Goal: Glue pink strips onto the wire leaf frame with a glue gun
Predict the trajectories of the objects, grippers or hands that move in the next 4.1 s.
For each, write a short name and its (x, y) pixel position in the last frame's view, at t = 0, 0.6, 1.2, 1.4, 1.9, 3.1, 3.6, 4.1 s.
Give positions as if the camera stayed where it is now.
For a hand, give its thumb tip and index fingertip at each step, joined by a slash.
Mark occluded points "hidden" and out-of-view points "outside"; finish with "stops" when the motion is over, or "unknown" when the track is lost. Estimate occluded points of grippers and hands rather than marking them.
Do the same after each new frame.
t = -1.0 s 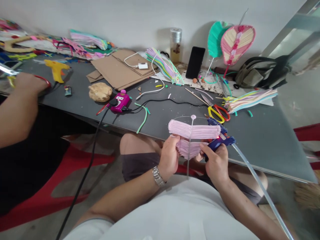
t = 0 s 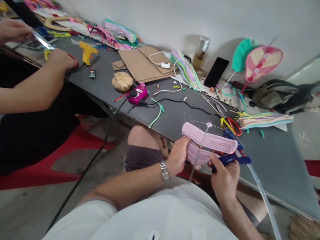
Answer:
wire leaf frame with pink strips: (202, 145) (205, 144) (208, 146) (207, 145) (208, 146) (204, 144) (209, 148) (209, 149)
blue hot glue gun: (235, 153) (236, 152) (234, 153) (234, 154) (233, 154) hidden (216, 151) hidden
left hand: (195, 137)/(194, 144) (197, 141)/(196, 145) (197, 144)/(195, 144) (198, 144)/(194, 144) (199, 143)/(197, 145) (200, 144)/(198, 147) (201, 147)/(204, 150) (199, 144)/(202, 145)
right hand: (210, 153)/(214, 155) (213, 152)/(218, 155) stops

